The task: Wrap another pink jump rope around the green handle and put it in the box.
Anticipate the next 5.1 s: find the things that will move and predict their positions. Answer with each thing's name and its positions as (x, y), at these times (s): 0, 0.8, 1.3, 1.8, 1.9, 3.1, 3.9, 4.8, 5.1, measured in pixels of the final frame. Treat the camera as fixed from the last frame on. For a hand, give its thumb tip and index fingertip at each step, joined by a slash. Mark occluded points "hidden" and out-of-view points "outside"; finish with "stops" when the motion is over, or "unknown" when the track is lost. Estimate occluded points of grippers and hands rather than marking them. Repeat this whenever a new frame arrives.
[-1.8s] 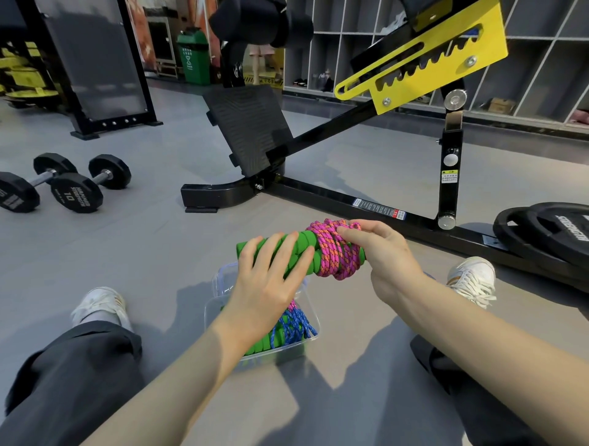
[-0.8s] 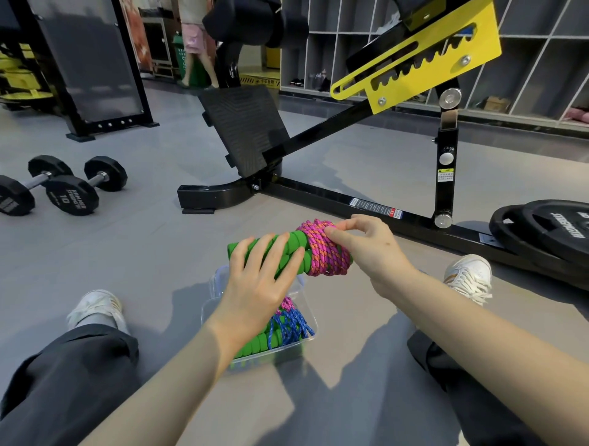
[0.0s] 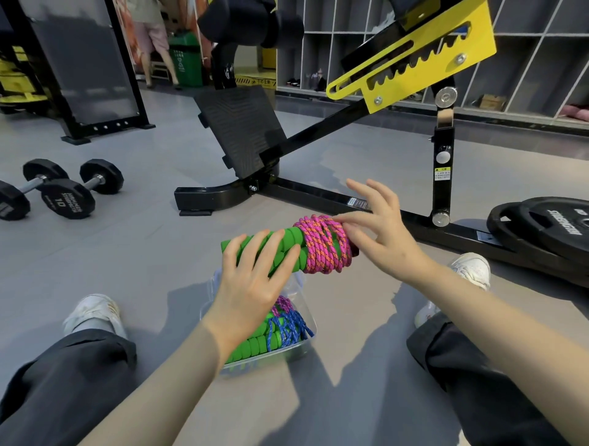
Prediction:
pink jump rope with green handles: (291, 248) (296, 261) (277, 259) (255, 290) (253, 297) (182, 301) (259, 333) (300, 351) (300, 353)
transparent plastic box: (262, 337) (262, 337) (262, 337) (262, 337) (262, 337) (253, 356) (296, 353) (288, 337) (288, 337)
left hand: (264, 253)/(286, 237) (266, 269)/(290, 251) (246, 274)/(272, 250) (223, 304)/(252, 278) (222, 309)/(251, 285) (157, 317)/(175, 293) (233, 344)/(257, 323) (294, 366)/(298, 346) (302, 370)/(298, 356)
right hand: (343, 223)/(329, 223) (332, 223)/(340, 226) (310, 281)/(307, 229) (277, 303)/(273, 271) (275, 305)/(271, 279) (260, 409)/(257, 409) (335, 360)/(350, 327) (323, 343)/(315, 327) (322, 349)/(313, 328)

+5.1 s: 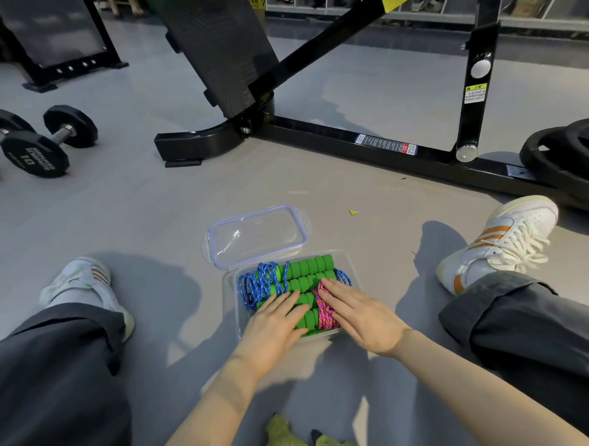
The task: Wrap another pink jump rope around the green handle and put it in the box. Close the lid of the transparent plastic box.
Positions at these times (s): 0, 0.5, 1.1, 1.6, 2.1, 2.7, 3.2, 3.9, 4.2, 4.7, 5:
clear lid with blue rim: (257, 236) (257, 236) (257, 236) (257, 236) (257, 236) (257, 236) (257, 236) (256, 237) (249, 207) (292, 244) (300, 283)
left hand: (310, 330)/(306, 314) (306, 340)/(298, 309) (302, 331)/(290, 314) (292, 279)/(268, 266) (295, 286)/(288, 268) (300, 282)/(284, 257) (235, 237)/(223, 226) (209, 253)/(200, 259) (195, 224)/(184, 229) (218, 267)/(214, 275) (224, 303)/(220, 316)
right hand: (332, 308)/(320, 286) (327, 331)/(324, 287) (318, 330)/(317, 285) (301, 293)/(301, 255) (300, 282)/(297, 264) (301, 280)/(303, 258) (293, 221)/(298, 205) (308, 224)/(311, 226) (310, 196)/(310, 198) (365, 223)/(364, 224) (376, 261)/(372, 257)

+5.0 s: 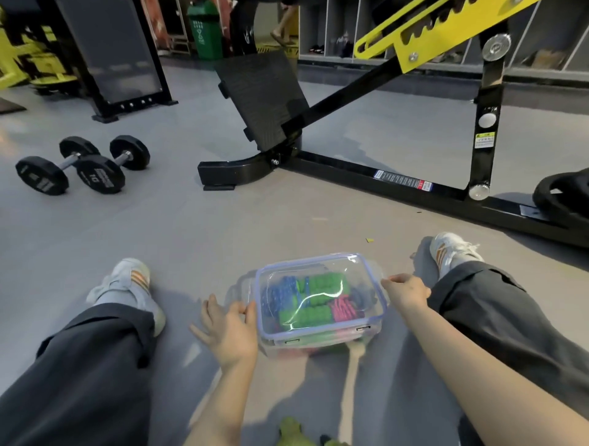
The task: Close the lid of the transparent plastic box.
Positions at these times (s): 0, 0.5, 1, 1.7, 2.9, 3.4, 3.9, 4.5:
clear lid with blue rim: (318, 296) (316, 305) (318, 308) (313, 304) (312, 300) (300, 308) (302, 299) (301, 302)
left hand: (250, 309)/(245, 320) (248, 318)/(242, 329) (249, 322)/(245, 335) (315, 335)/(297, 308) (304, 341)/(288, 320) (252, 333)/(262, 300) (304, 314)/(291, 283) (314, 325)/(306, 311)
right hand: (388, 282)/(384, 279) (383, 294)/(380, 295) (383, 294)/(383, 297) (345, 338)/(342, 300) (341, 327)/(339, 295) (319, 329)/(314, 319) (321, 325)/(316, 306) (319, 296)/(316, 272)

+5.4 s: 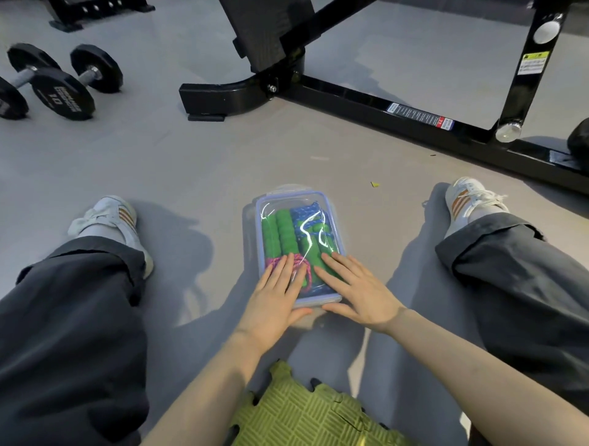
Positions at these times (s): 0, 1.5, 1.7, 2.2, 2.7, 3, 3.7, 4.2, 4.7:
left hand: (311, 304)/(298, 266) (292, 277)/(281, 243) (300, 302)/(280, 253) (286, 292)/(277, 250) (285, 288)/(273, 258) (276, 282)/(276, 247) (300, 272)/(286, 245) (316, 301)/(299, 263) (313, 301)/(290, 272)
right hand: (320, 297)/(317, 265) (319, 276)/(318, 236) (316, 292)/(315, 245) (316, 283)/(316, 246) (319, 294)/(315, 248) (320, 281)/(318, 250) (336, 262)/(332, 243) (315, 307)/(315, 259) (318, 301)/(315, 264)

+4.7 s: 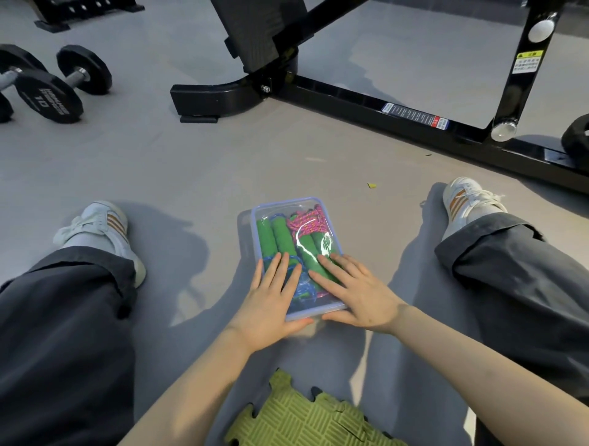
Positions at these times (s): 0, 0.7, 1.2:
clear lid with blue rim: (299, 257) (299, 254) (286, 259)
left hand: (312, 307)/(288, 277) (255, 316)/(266, 260) (311, 312)/(279, 280)
right hand: (318, 307)/(313, 268) (284, 315)/(298, 276) (307, 288)/(316, 261)

